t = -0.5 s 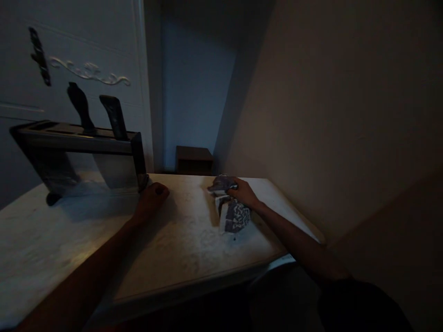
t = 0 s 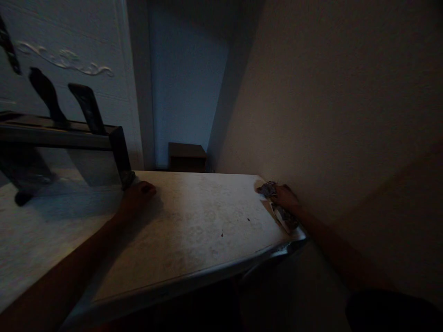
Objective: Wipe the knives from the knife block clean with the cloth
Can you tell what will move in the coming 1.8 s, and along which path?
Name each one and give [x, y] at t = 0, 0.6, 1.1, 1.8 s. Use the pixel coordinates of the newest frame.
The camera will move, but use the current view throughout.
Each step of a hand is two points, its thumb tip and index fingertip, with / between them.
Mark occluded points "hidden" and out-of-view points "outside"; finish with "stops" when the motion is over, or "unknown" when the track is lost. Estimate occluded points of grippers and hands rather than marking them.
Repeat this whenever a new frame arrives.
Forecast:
gray and white patterned cloth: [278, 206] [259, 195] stops
right hand: [273, 196]/[273, 190] [233, 207]/[231, 198] [165, 187]/[173, 188] [87, 156]/[104, 136]

